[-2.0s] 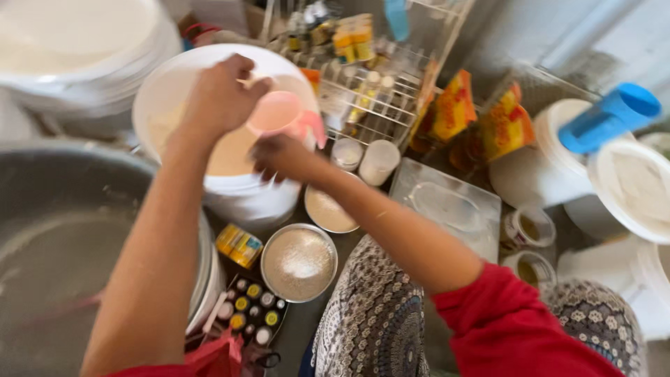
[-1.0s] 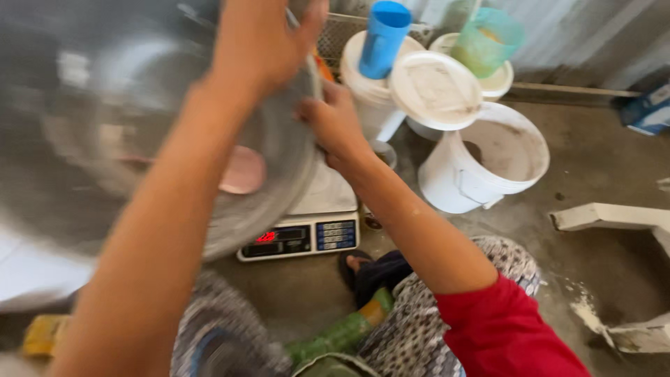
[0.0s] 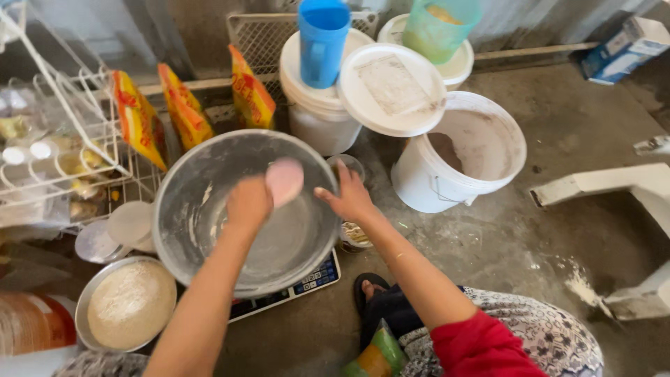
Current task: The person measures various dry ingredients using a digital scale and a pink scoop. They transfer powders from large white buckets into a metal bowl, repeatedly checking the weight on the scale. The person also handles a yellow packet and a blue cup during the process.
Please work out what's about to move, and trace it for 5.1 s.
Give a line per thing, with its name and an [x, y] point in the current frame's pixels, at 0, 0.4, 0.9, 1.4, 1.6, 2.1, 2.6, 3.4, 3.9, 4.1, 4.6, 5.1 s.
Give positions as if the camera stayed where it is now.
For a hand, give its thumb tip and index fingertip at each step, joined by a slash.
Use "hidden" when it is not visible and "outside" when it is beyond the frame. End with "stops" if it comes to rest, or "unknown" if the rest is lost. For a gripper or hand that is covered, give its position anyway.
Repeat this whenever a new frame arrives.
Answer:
pink plastic rice spoon: [282, 184] [571, 130] outside hidden hidden hidden hidden hidden hidden hidden hidden hidden
left hand: [267, 186]/[264, 188] [553, 152]/[540, 160] outside [503, 155]/[496, 154] [370, 130]/[372, 129] [216, 143]/[230, 148] outside outside outside outside outside outside
right hand: [314, 185]/[335, 158] [529, 194]/[523, 186] outside [553, 177]/[538, 169] [435, 154]/[424, 149] [301, 145]/[295, 148] [106, 214]/[114, 222] outside outside outside outside outside

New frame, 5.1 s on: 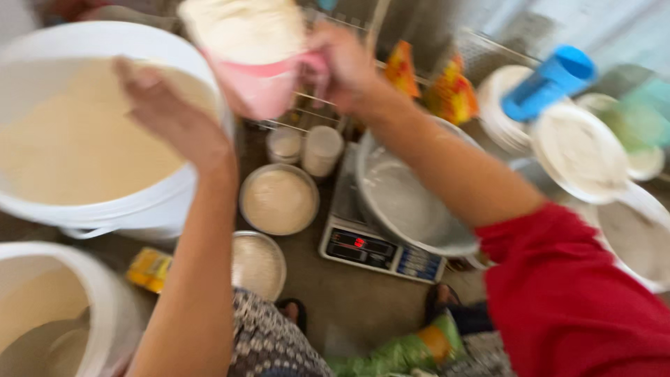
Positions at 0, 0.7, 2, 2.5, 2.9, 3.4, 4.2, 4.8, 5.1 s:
pink measuring cup scoop: [254, 58] [452, 143] [181, 160] [139, 108] [343, 48] [452, 149] [143, 98] [187, 169] [161, 125]
left hand: [153, 81]/[122, 61] [351, 95]/[329, 91] [62, 145]/[5, 138] [19, 108]/outside [262, 60]/[229, 53] [418, 122]/[394, 119] [71, 110]/[10, 102] [64, 142]/outside [63, 139]/outside
right hand: [312, 48]/[313, 50] [447, 182]/[450, 173] [163, 132]/[169, 139] [164, 77]/[164, 87] [402, 43]/[402, 52] [451, 186]/[453, 180] [156, 110]/[152, 102] [153, 159]/[158, 162] [161, 93]/[166, 98]

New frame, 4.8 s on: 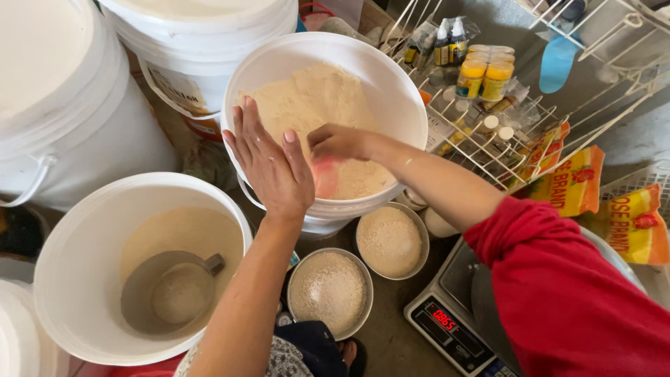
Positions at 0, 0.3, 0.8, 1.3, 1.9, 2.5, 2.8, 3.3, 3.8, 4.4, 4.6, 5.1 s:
pink measuring cup scoop: [319, 170] [324, 127] [485, 102] outside outside [316, 90] [293, 154] [323, 115] [639, 178] [602, 313] [640, 320] [662, 311]
left hand: [290, 132]/[249, 101] [288, 128]/[244, 99] [369, 92]/[347, 72] [598, 205]/[557, 200] [578, 161]/[545, 144] [261, 110]/[214, 93] [276, 123]/[232, 101] [275, 95]/[234, 82] [519, 110]/[500, 93] [586, 172]/[567, 173] [549, 148]/[532, 148] [567, 163]/[553, 158]
right hand: [314, 157]/[314, 161] [353, 108]/[354, 114] [562, 103]/[544, 102] outside outside [299, 113]/[302, 99] [305, 175]/[300, 172] [363, 119]/[358, 118] outside [627, 333]/[628, 331] outside/[669, 348] outside

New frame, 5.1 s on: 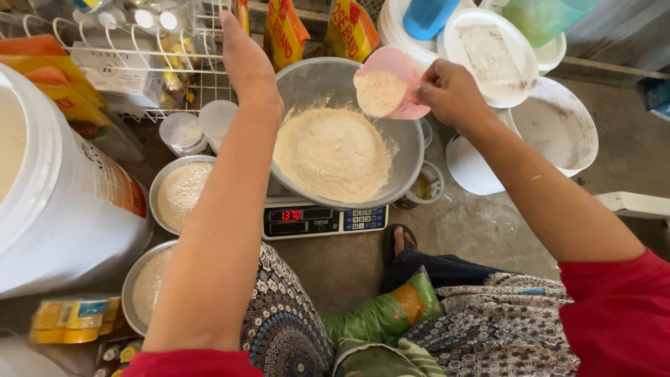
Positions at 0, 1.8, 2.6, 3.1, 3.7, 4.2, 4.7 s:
pink measuring cup scoop: [389, 85] [86, 28] [377, 109] [394, 117] outside outside outside
left hand: [221, 16]/[231, 17] outside [236, 16]/[232, 22] [222, 1]/[239, 27] outside outside [488, 99]/[463, 85]
right hand: [419, 92]/[424, 89] [137, 6]/[156, 3] [387, 121]/[388, 115] [414, 123]/[416, 121] outside [289, 42]/[285, 32] [538, 114]/[539, 106]

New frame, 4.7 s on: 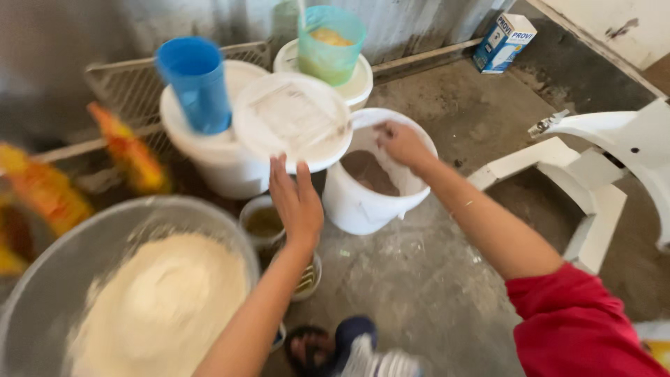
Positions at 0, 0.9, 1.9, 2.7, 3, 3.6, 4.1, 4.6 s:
powder-coated orange-brown spoon: hidden hidden [353, 204] [375, 132] [267, 166] [181, 221] [213, 187] [375, 158]
left hand: [302, 167]/[279, 156] [329, 167]/[316, 150] [291, 162]/[284, 150] [243, 155]/[244, 140] [121, 213]/[127, 197] [30, 288]/[50, 272] [105, 223]/[120, 212] [279, 129]/[280, 125]
right hand: [374, 141]/[373, 131] [343, 195]/[342, 189] [366, 201]/[371, 205] [406, 129]/[408, 141] [305, 158]/[315, 169] [230, 225]/[234, 220] [265, 184]/[265, 179] [389, 156]/[391, 154]

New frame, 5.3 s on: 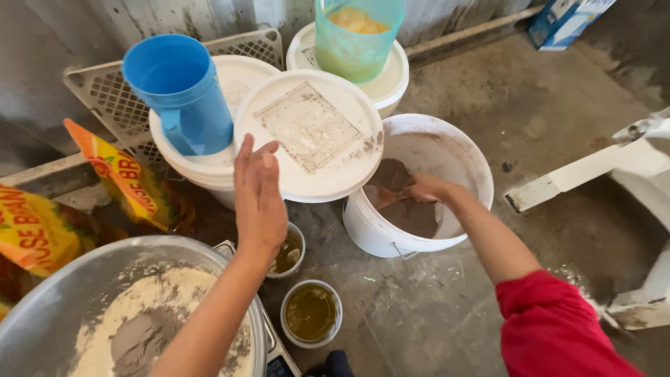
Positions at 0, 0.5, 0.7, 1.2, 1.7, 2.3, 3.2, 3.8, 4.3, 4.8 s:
powder-coated orange-brown spoon: [383, 196] [417, 136] [320, 153] [207, 238] [200, 252] [169, 261] [352, 133] [404, 171] hidden hidden
white bucket lid with square mark: [309, 135] [309, 135] [309, 135] [309, 135] [309, 135] [309, 135] [309, 135] [309, 135] [322, 138] [484, 84]
left hand: [268, 159]/[280, 149] [191, 192]/[212, 169] [94, 243]/[115, 209] outside outside outside [25, 317]/[59, 279] [187, 238]/[214, 225] [173, 251]/[200, 237] [185, 251]/[212, 236]
right hand: [396, 193]/[397, 197] [463, 136]/[458, 148] [376, 146]/[380, 159] [242, 228]/[253, 223] [235, 246]/[248, 240] [217, 255]/[230, 248] [398, 145]/[391, 161] [425, 148]/[425, 144] [377, 140]/[378, 141] [390, 146]/[377, 140]

